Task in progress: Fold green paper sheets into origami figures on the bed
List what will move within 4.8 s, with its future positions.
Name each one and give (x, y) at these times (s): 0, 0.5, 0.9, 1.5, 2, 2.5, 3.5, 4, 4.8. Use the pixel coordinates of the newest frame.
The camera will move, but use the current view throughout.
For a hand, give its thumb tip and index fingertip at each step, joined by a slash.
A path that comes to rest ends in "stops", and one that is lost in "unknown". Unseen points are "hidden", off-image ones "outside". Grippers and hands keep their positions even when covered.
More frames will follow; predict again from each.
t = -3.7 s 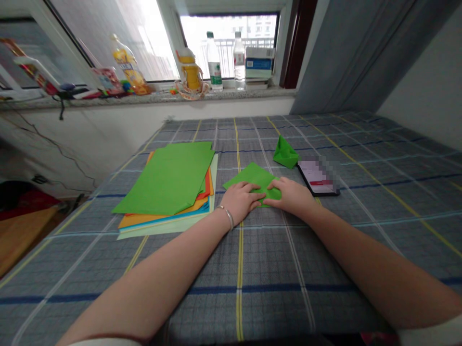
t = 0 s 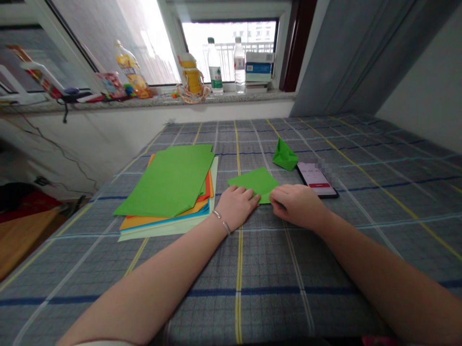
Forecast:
left hand: (257, 205)/(258, 199) (256, 203)/(255, 199) (253, 200)/(252, 198) (257, 198)/(256, 199) (254, 200)/(255, 202) (245, 197)/(246, 197) (231, 192)/(232, 192) (255, 198)/(257, 194) (246, 195)/(250, 190)
right hand: (276, 201)/(276, 204) (283, 198)/(282, 199) (291, 190)/(288, 190) (266, 201)/(267, 201) (268, 202)/(265, 202) (278, 194)/(274, 194) (282, 190)/(282, 191) (279, 197)/(281, 198) (283, 194)/(279, 191)

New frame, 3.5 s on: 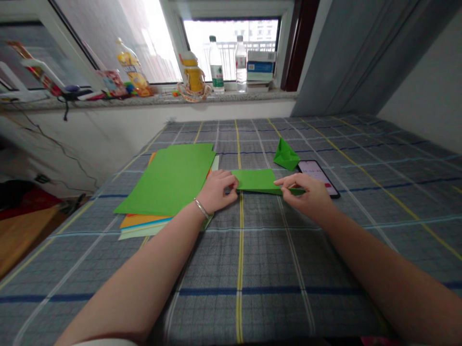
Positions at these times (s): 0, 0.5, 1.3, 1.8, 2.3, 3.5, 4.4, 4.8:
green paper sheet with folded corners: (258, 182) (259, 183) (258, 181) (249, 171) (251, 172) (264, 194) stops
left hand: (233, 191)/(234, 192) (256, 197)/(259, 194) (248, 194)/(252, 189) (244, 175)/(249, 175) (243, 173)/(249, 170) (244, 187)/(217, 159) (264, 216)/(262, 204) (262, 203)/(259, 188)
right hand: (284, 190)/(284, 190) (281, 196)/(283, 197) (286, 194)/(281, 191) (272, 198)/(273, 173) (274, 192)/(271, 179) (282, 191)/(282, 189) (282, 195)/(285, 190) (281, 196)/(284, 190)

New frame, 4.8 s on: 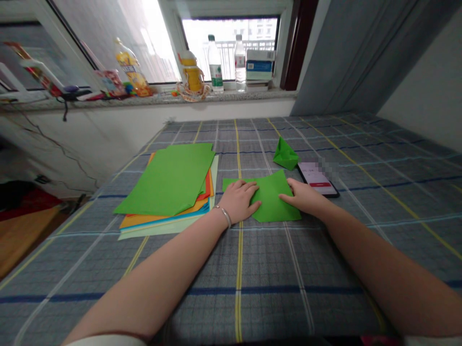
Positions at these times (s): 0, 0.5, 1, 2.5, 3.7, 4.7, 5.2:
left hand: (261, 203)/(258, 188) (262, 206)/(259, 185) (261, 220)/(261, 192) (253, 219)/(263, 193) (259, 217)/(261, 193) (258, 217)/(265, 196) (257, 213)/(261, 193)
right hand: (280, 196)/(283, 189) (280, 196)/(283, 190) (286, 196)/(280, 183) (277, 204)/(283, 206) (272, 201)/(275, 196) (271, 201)/(266, 198) (269, 205)/(267, 198)

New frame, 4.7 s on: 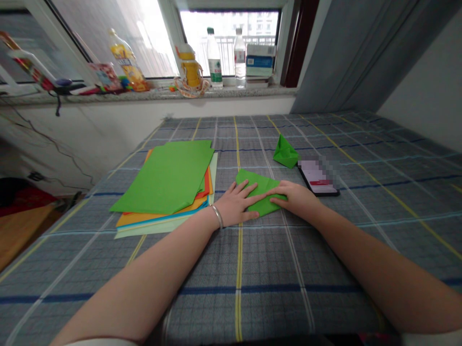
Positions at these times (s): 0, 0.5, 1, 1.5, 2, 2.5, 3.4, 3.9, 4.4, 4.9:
right hand: (271, 199)/(266, 196) (269, 204)/(267, 196) (269, 204)/(268, 196) (269, 208)/(269, 195) (282, 205)/(281, 174) (298, 196)/(290, 170) (269, 215)/(267, 219) (276, 215)/(278, 218) (285, 211)/(286, 217) (295, 207)/(293, 213)

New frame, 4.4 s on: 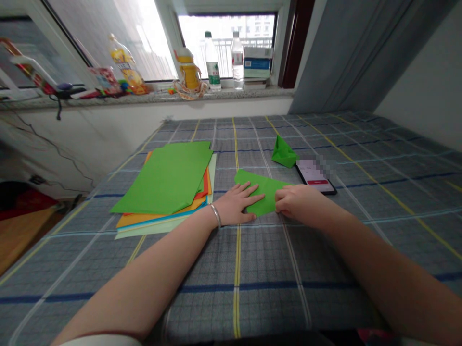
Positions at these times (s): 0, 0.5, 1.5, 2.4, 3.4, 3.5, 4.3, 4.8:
right hand: (281, 210)/(283, 215) (291, 205)/(290, 211) (293, 195)/(294, 198) (267, 203)/(268, 204) (267, 203)/(267, 207) (268, 202)/(268, 206) (270, 202)/(268, 205) (275, 197)/(273, 201)

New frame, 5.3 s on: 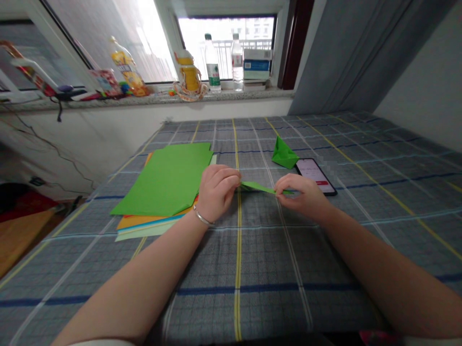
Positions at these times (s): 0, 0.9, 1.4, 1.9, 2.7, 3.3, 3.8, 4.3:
green paper sheet with folded corners: (258, 187) (251, 172) (254, 185) (259, 182) (258, 200) stops
left hand: (237, 182)/(241, 184) (210, 163)/(215, 164) (239, 177)/(239, 167) (238, 179)/(239, 185) (235, 193)/(240, 189) (256, 206)/(258, 189) (260, 220)/(260, 191) (260, 223)/(265, 192)
right hand: (280, 194)/(279, 199) (291, 180)/(290, 180) (275, 190)/(269, 192) (283, 177)/(280, 177) (283, 194)/(278, 190) (263, 208)/(254, 189) (266, 220)/(258, 194) (271, 219)/(272, 206)

